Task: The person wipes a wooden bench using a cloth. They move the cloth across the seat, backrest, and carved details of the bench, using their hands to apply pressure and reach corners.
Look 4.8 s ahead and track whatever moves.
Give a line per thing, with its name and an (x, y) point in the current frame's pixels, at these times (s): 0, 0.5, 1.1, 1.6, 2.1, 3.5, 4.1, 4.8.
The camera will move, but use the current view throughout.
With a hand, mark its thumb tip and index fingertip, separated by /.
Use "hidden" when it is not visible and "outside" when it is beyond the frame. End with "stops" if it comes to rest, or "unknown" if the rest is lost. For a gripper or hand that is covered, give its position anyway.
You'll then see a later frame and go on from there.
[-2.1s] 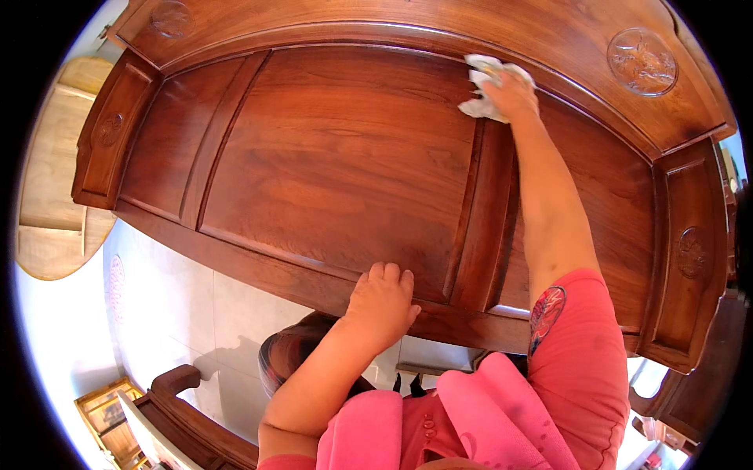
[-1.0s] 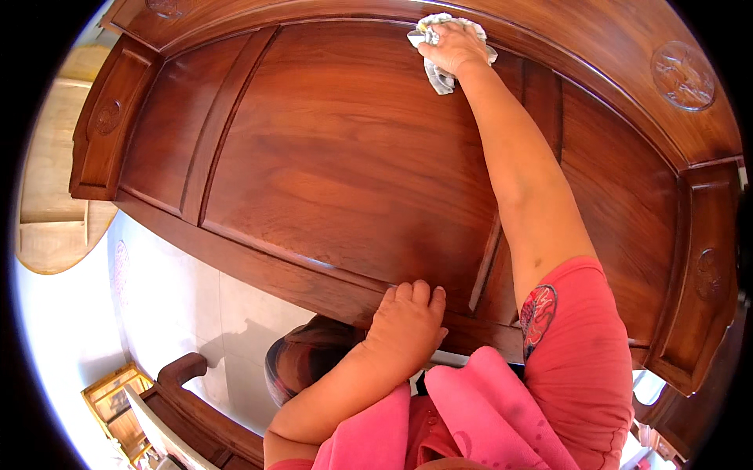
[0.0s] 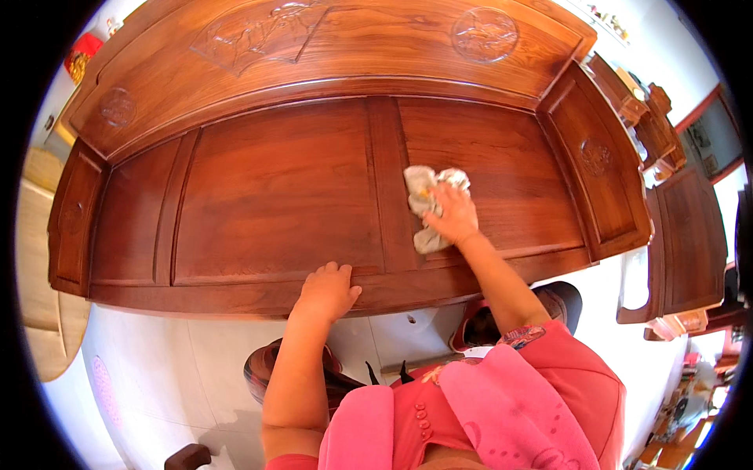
off-white cleaning cloth: (433, 204) (405, 171) (399, 122) (408, 244) (375, 166) (377, 269) (335, 150) (369, 270)
left hand: (356, 290)/(345, 274) (360, 293)/(351, 274) (361, 292)/(351, 274) (360, 293)/(350, 274) (362, 300)/(352, 280) (313, 279)/(301, 263) (274, 272)/(260, 265) (303, 270)/(289, 262)
right hand: (424, 213)/(431, 186) (393, 179)/(399, 155) (388, 124)/(397, 109) (402, 258)/(399, 227) (362, 175)/(368, 150) (382, 295)/(369, 265) (316, 149)/(327, 125) (379, 291)/(361, 268)

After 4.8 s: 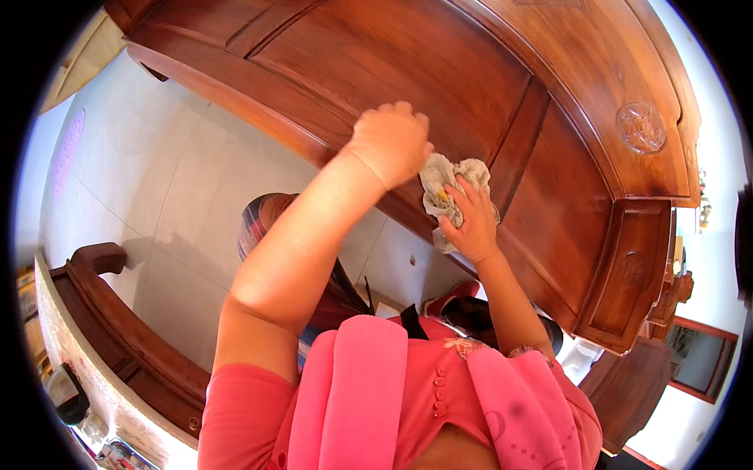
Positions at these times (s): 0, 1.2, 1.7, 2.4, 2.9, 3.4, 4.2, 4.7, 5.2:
off-white cleaning cloth: (452, 193) (347, 135) (463, 207) (314, 96) (500, 233) (497, 214) (453, 167) (548, 244) (466, 174)
left hand: (423, 144)/(412, 127) (427, 126)/(415, 111) (411, 119)/(401, 100) (419, 116)/(411, 96) (423, 121)/(412, 103) (428, 124)/(420, 106) (422, 127)/(412, 111) stops
right hand: (444, 216)/(448, 186) (378, 176)/(372, 143) (456, 236)/(458, 204) (315, 143)/(327, 97) (493, 256)/(502, 230) (478, 224)/(495, 200) (440, 186)/(449, 158) (541, 239)/(559, 237) (449, 180)/(465, 156)

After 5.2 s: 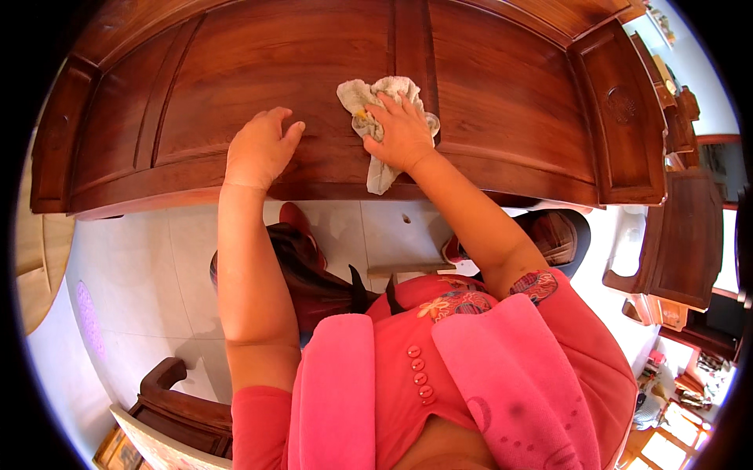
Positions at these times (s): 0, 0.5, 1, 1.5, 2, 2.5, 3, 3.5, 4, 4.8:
off-white cleaning cloth: (381, 120) (387, 52) (387, 99) (477, 152) (301, 155) (357, 160) (484, 169) (324, 153) (426, 160) (561, 199)
left hand: (296, 124)/(284, 113) (298, 126)/(284, 116) (300, 118)/(287, 110) (269, 116)/(258, 107) (276, 117)/(263, 106) (283, 119)/(269, 110) (297, 115)/(286, 102) (310, 125)/(298, 113) (335, 131)/(316, 116) (343, 138)/(315, 114)
right hand: (368, 137)/(371, 105) (370, 52)/(380, 32) (376, 111)/(378, 82) (475, 178)/(472, 147) (293, 203)/(270, 177) (370, 186)/(345, 175) (484, 202)/(472, 170) (302, 188)/(281, 172) (423, 192)/(414, 168) (578, 203)/(576, 201)

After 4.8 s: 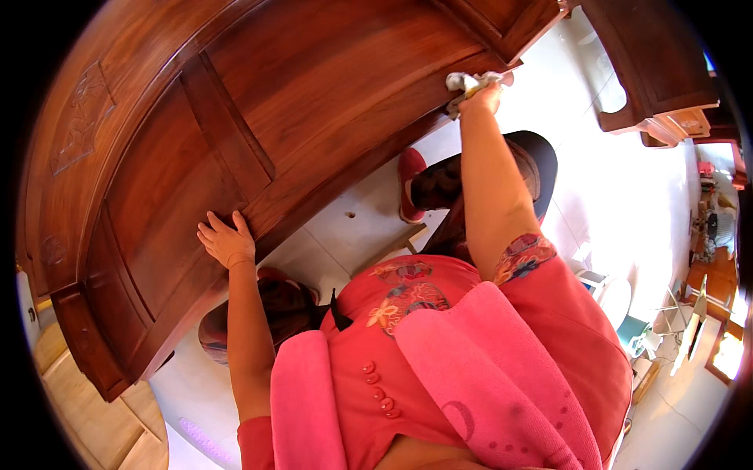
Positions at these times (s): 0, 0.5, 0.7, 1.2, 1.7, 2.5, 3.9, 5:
off-white cleaning cloth: (473, 88) (482, 97) (444, 120) (317, 209) (370, 177) (308, 212) (295, 228) (281, 236)
left hand: (235, 212)/(207, 212) (235, 216)/(207, 215) (238, 214)/(209, 213) (245, 205)/(215, 205) (242, 206)/(212, 207) (169, 236)/(169, 228) (299, 294)/(291, 288) (270, 293)/(263, 293)
right hand: (493, 78)/(493, 77) (494, 90)/(480, 89) (455, 105)/(445, 103) (334, 189)/(329, 194) (380, 138)/(365, 136) (311, 190)/(298, 188) (294, 214)/(283, 216) (284, 230)/(273, 230)

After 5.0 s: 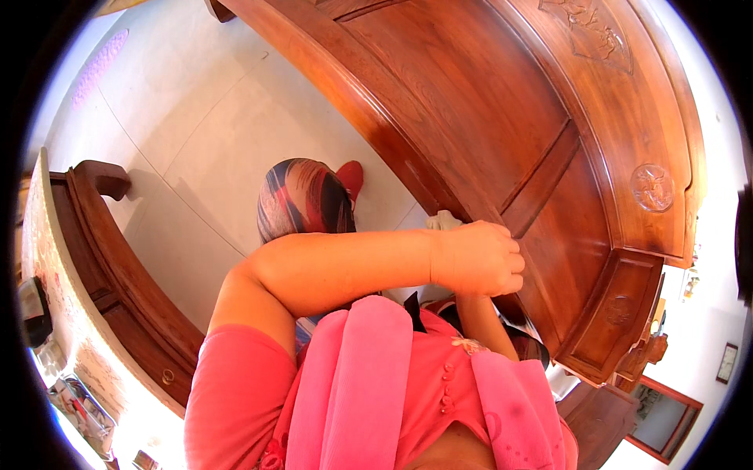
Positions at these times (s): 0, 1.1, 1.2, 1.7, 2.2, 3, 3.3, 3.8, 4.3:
off-white cleaning cloth: (442, 222) (362, 142) (390, 175) (509, 181) (355, 62) (516, 227) stops
small wooden stool: hidden hidden hidden hidden hidden hidden hidden (374, 294) (359, 277)
left hand: (494, 287)/(494, 280) (501, 280)/(498, 268) (499, 289)/(496, 277) (488, 305)/(490, 296) (503, 266)/(503, 256) (410, 269)/(410, 269) (336, 289)/(333, 289) (304, 279)/(303, 281) (306, 258)/(305, 259)
right hand: (454, 229)/(445, 211) (373, 139)/(368, 124) (404, 170)/(397, 152) (500, 189)/(503, 168) (340, 81)/(342, 59) (506, 242)/(515, 224) (506, 247)/(516, 229) (506, 251)/(518, 233) (504, 239)/(519, 225)

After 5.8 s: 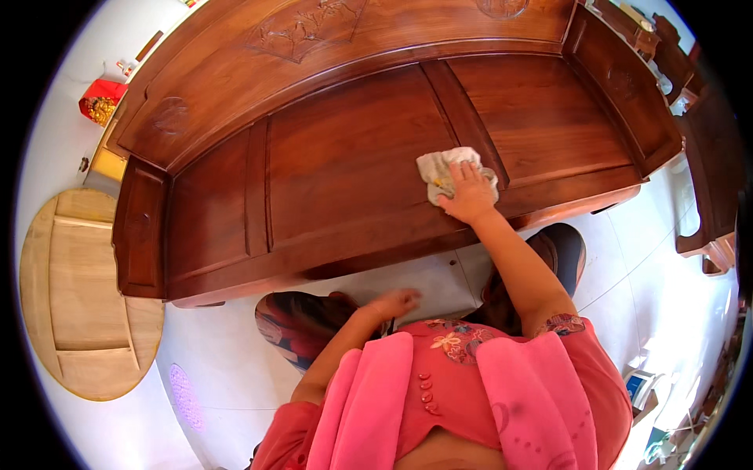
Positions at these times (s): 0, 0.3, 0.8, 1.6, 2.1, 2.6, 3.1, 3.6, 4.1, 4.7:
off-white cleaning cloth: (453, 175) (419, 193) (423, 121) (413, 209) (422, 139) (334, 204) (441, 189) (409, 190) (314, 221) (447, 175)
left hand: (415, 306)/(418, 298) (300, 237)/(287, 230) (282, 247)/(261, 249) (280, 240)/(260, 243) stops
right hand: (441, 198)/(454, 163) (417, 215)/(422, 179) (413, 125)/(425, 103) (417, 229)/(415, 196) (415, 142)/(426, 118) (336, 220)/(328, 198) (443, 204)/(441, 175) (403, 208)/(403, 178) (324, 240)/(311, 215) (434, 190)/(443, 162)

